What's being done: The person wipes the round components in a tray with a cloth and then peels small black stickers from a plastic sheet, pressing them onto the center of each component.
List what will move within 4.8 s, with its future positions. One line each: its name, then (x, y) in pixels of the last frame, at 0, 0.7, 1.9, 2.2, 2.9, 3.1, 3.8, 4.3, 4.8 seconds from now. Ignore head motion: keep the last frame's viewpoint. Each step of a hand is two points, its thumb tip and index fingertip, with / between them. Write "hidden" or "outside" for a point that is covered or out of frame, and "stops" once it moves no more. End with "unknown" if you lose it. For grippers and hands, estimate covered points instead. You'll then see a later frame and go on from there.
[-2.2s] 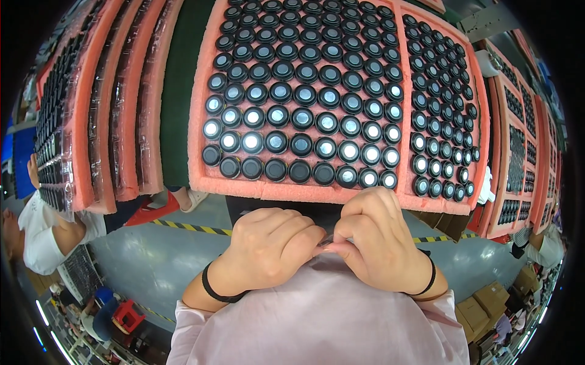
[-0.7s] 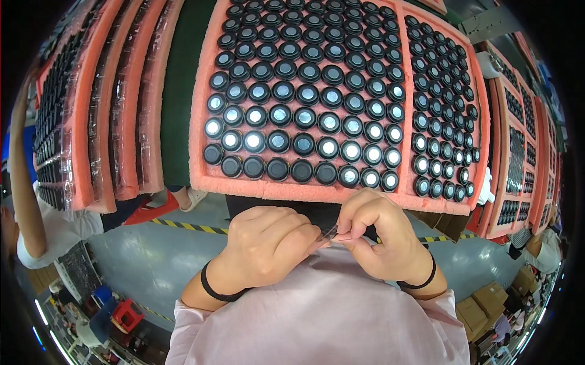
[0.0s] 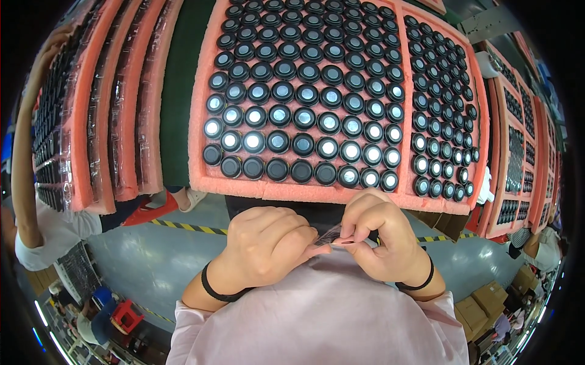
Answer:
clear plastic sticker sheet: (326, 237) (346, 239) (353, 229) (352, 230) (352, 230) (352, 229) (350, 220) (363, 229) (362, 229)
small round black sticker: (347, 243) (357, 168) (351, 168) (350, 169) (347, 173) stops
small round black sticker: hidden hidden hidden hidden hidden hidden (384, 173) (368, 176) (367, 177)
left hand: (327, 252)/(309, 233) (341, 250)/(336, 224) (338, 243)/(332, 218) (336, 243)/(333, 218) unknown
right hand: (337, 240)/(354, 235) (359, 179)/(369, 168) (353, 176)/(364, 162) (352, 174)/(363, 161) unknown

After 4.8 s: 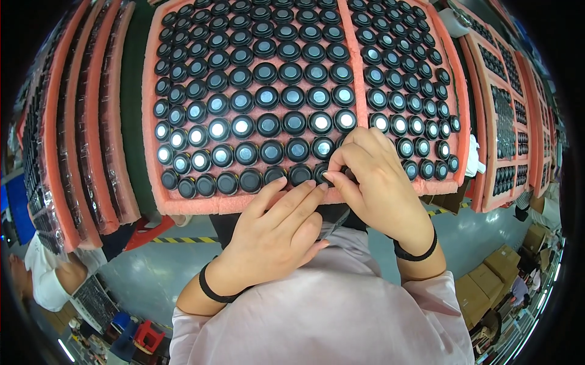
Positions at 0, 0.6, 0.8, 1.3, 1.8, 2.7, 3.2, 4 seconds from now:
clear plastic sticker sheet: (333, 225) (335, 225) (331, 231) (317, 238) (311, 242) (313, 241) (313, 241) (331, 245)
left hand: (320, 242)/(309, 223) (321, 241)/(309, 221) (318, 246)/(306, 221) (313, 261)/(305, 224) (308, 248)/(301, 228) (303, 242)/(301, 229) (301, 243)/(301, 230) (324, 262)/(316, 237)

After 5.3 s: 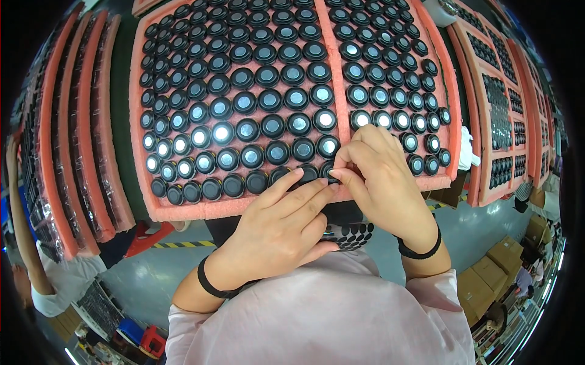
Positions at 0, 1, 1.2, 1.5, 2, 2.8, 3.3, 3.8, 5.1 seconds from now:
clear plastic sticker sheet: (343, 236) (350, 231) (355, 232) (359, 232) (363, 225) (372, 221) (369, 217) (378, 221) (381, 217)
small round black sticker: hidden hidden hidden hidden hidden hidden (379, 242) (388, 222) (391, 234)
left hand: (331, 245)/(312, 225) (339, 250)/(334, 215) (333, 248)/(334, 219) (339, 239)/(342, 217) (340, 226)/(342, 214) (348, 230)/(341, 221) (348, 229)/(338, 221) (338, 231)/(342, 221) (340, 231)/(341, 226)
right hand: (341, 171)/(346, 166) (359, 245)/(368, 218) (364, 247)/(373, 220) (365, 244)/(377, 225) (367, 234)/(378, 219) (370, 232)/(386, 218) (374, 246)/(391, 234) (384, 230)/(397, 219) (391, 221)/(403, 230)

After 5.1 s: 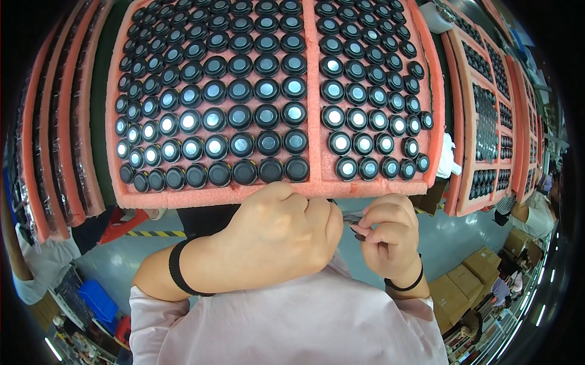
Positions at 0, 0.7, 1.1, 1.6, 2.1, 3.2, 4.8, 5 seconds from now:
clear plastic sticker sheet: (349, 218) (349, 236) (349, 234) (349, 234) (350, 233) (348, 225) (358, 231) (358, 231)
small round black sticker: (359, 236) (366, 163) (358, 160) (355, 161) (352, 163) (346, 168) stops
left hand: (305, 229)/(305, 224) (316, 239)/(321, 218) (316, 242)/(321, 219) (318, 242)/(320, 219) (318, 241)/(321, 218) (316, 233)/(316, 213) (329, 237)/(332, 215) (329, 237)/(332, 215)
right hand: (361, 224)/(371, 234) (362, 175)/(374, 162) (354, 170)/(366, 156) (353, 169)/(365, 158) (352, 167)/(362, 157) (354, 181)/(362, 164) (375, 172)/(381, 168) (374, 172)/(381, 169)

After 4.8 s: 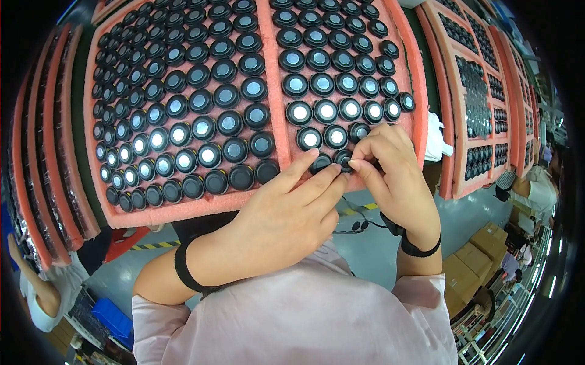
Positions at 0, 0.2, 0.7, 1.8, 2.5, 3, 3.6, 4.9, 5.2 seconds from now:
clear plastic sticker sheet: (346, 226) (346, 226) (347, 231) (360, 217) (365, 211) (365, 210) (369, 215) (365, 225) (365, 226)
small round black sticker: hidden hidden hidden hidden hidden (374, 209) (370, 158) stops
left hand: (317, 235)/(316, 213) (317, 235)/(316, 213) (317, 237)/(317, 217) (318, 227)/(332, 213) (330, 221)/(339, 203) (334, 222)/(340, 201) (334, 226)/(334, 207) (344, 229)/(340, 211) (344, 228)/(340, 210)
right hand: (357, 163)/(363, 158) (357, 163)/(363, 159) (364, 167)/(372, 162) (360, 225)/(372, 219) (363, 216)/(375, 210) (362, 218)/(376, 212) (375, 210)/(389, 199) (376, 162)/(381, 156) (374, 162)/(381, 158)

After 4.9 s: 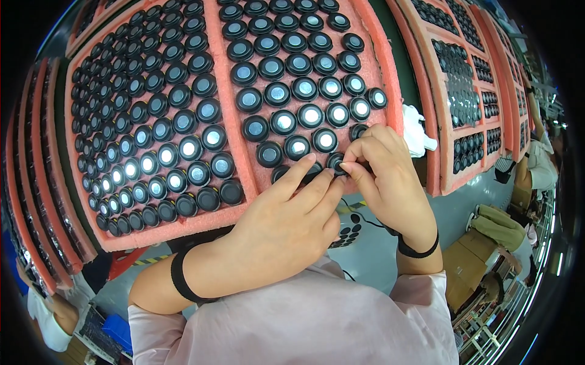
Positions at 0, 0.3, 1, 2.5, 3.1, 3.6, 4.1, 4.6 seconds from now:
clear plastic sticker sheet: (344, 233) (344, 233) (354, 222) (361, 232) (355, 230) stops
small round black sticker: hidden hidden (368, 220) (364, 162) (360, 159) stops
left hand: (322, 238)/(315, 220) (323, 237)/(316, 220) (319, 236)/(319, 221) (338, 235)/(332, 217) (335, 231)/(331, 213) unknown
right hand: (350, 166)/(355, 159) (349, 166)/(355, 161) (362, 231)/(374, 213) (375, 172)/(383, 166) (368, 163)/(375, 159) (366, 162)/(373, 158) (368, 160)/(373, 154) (376, 177)/(361, 160)

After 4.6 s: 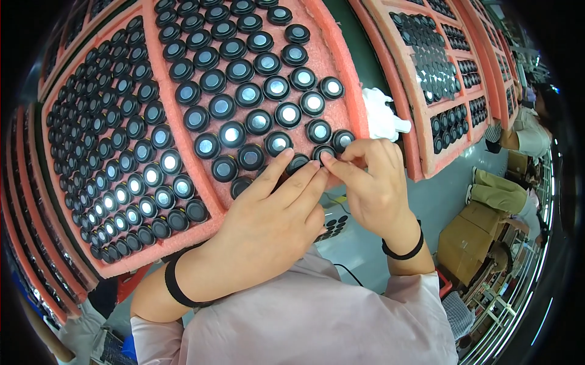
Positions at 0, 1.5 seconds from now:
left hand: (311, 232)/(303, 213) (322, 240)/(305, 227)
right hand: (348, 171)/(328, 157) (328, 237)/(335, 228)

